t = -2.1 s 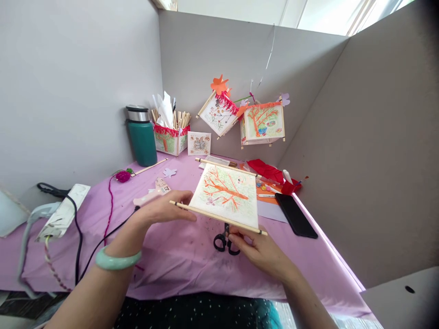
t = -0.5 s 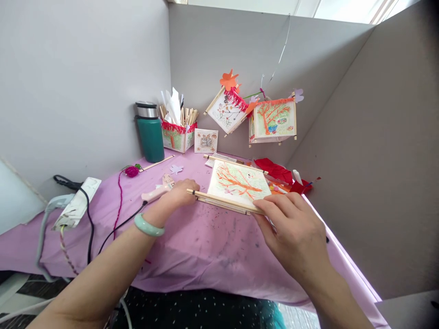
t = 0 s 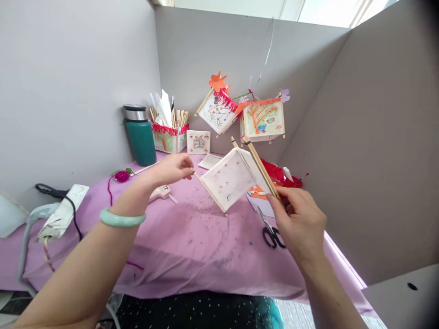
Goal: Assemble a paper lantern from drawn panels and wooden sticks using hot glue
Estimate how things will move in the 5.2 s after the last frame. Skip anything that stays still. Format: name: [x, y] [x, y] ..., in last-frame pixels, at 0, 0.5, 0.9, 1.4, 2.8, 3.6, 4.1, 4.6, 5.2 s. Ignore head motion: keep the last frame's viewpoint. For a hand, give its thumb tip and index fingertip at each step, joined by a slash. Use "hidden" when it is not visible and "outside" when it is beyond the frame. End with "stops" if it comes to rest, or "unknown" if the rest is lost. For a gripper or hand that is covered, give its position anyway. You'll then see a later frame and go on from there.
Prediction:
two-panel lantern frame with wooden sticks: [241, 175] [239, 182] [239, 180] [234, 179] [234, 178] [233, 179] [232, 177] [231, 173] [239, 171]
left hand: [194, 172]/[193, 170] [214, 178]/[214, 169] [211, 196]/[208, 201] [204, 202]/[202, 206] [204, 203]/[202, 210] [204, 204]/[202, 210] [201, 198]/[200, 202] [198, 200]/[199, 202] [203, 169]/[202, 171]
right hand: [270, 196]/[269, 192] [252, 211]/[253, 215] [249, 211]/[251, 217] [241, 215]/[243, 227] [205, 206]/[205, 208] unknown

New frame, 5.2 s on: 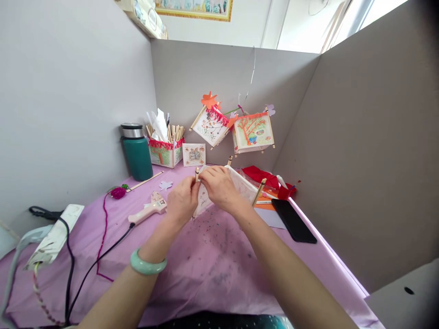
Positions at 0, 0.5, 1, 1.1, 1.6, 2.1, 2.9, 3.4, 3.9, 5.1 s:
two-panel lantern frame with wooden sticks: [233, 183] [231, 185] [231, 186] [231, 186] [231, 187] [231, 186] [218, 182] [225, 185] [220, 183] [215, 177]
left hand: [198, 183]/[197, 185] [195, 184]/[196, 185] [195, 183]/[196, 185] [194, 183]/[196, 187] [196, 184]/[197, 187] [197, 183]/[197, 187] [193, 186]/[192, 196] [199, 189]/[196, 197] [197, 205]/[195, 203] [194, 200]/[190, 201]
right hand: [203, 179]/[198, 181] [201, 179]/[195, 180] [200, 179]/[195, 178] [200, 180]/[194, 179] [201, 179]/[196, 179] [201, 179]/[196, 178] [204, 212]/[202, 216] [242, 194]/[243, 194] [229, 215]/[231, 211] [238, 194]/[239, 192]

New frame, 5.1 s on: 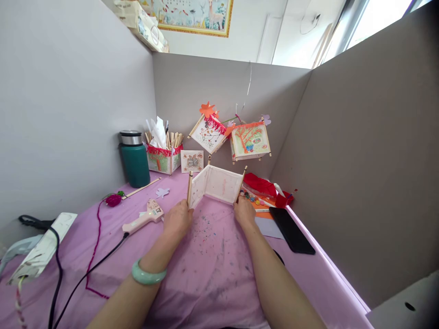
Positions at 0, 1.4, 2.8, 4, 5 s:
black-handled scissors: [279, 257] [279, 257] [279, 257] [259, 227] [264, 228]
right hand: [235, 201]/[237, 199] [214, 214]/[214, 214] [194, 217]/[189, 213] [258, 212]/[257, 210] [236, 197]/[237, 196]

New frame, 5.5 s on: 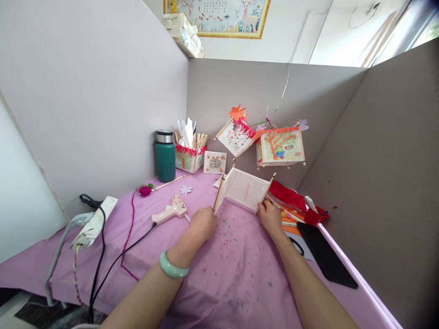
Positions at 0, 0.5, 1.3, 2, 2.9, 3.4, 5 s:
two-panel lantern frame with wooden sticks: [238, 190] [240, 190] [244, 189] [238, 188] [237, 187] [230, 185] [235, 181]
left hand: [214, 216]/[210, 216] [216, 218]/[210, 213] [216, 197]/[213, 205] [218, 212]/[213, 213] [223, 214]/[213, 212] [205, 198]/[199, 197] unknown
right hand: [260, 204]/[259, 203] [280, 202]/[279, 202] [282, 207]/[279, 204] [257, 204]/[255, 204] [257, 202]/[258, 202] [242, 218]/[245, 224] [252, 207]/[248, 208]

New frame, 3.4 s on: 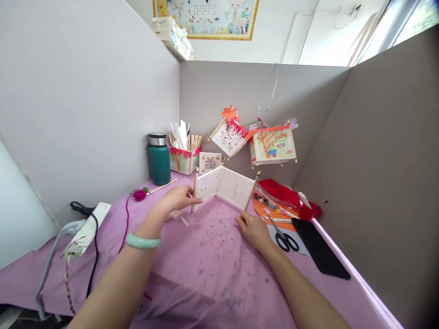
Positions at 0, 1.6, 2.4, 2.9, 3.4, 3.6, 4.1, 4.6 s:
paper panel with red flower drawing: hidden hidden hidden [262, 186] [294, 187] [252, 191] [257, 203] [253, 204]
right hand: [238, 217]/[241, 223] [247, 206]/[244, 207] unknown

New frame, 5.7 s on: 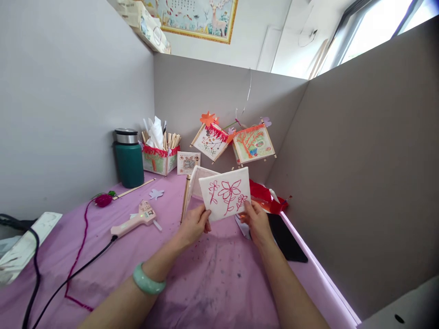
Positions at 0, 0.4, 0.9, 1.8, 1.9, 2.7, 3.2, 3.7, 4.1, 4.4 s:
two-panel lantern frame with wooden sticks: [195, 181] [195, 181] [195, 181] [205, 181] [206, 181] stops
paper panel with red flower drawing: [226, 194] [225, 209] [214, 202] [210, 206] stops
left hand: [211, 210]/[213, 216] [205, 210]/[205, 214] [176, 209]/[180, 205] [185, 215]/[182, 213] [186, 212]/[183, 210] [186, 207]/[182, 210] [186, 208]/[182, 209] [185, 207]/[182, 210] [185, 207]/[182, 212] [183, 213]/[183, 211]
right hand: [244, 202]/[243, 201] [235, 213]/[233, 217] [227, 211]/[228, 218] [224, 214]/[224, 221] [223, 214]/[224, 220] [224, 214]/[225, 220] [224, 213]/[225, 220] [223, 215]/[223, 221] stops

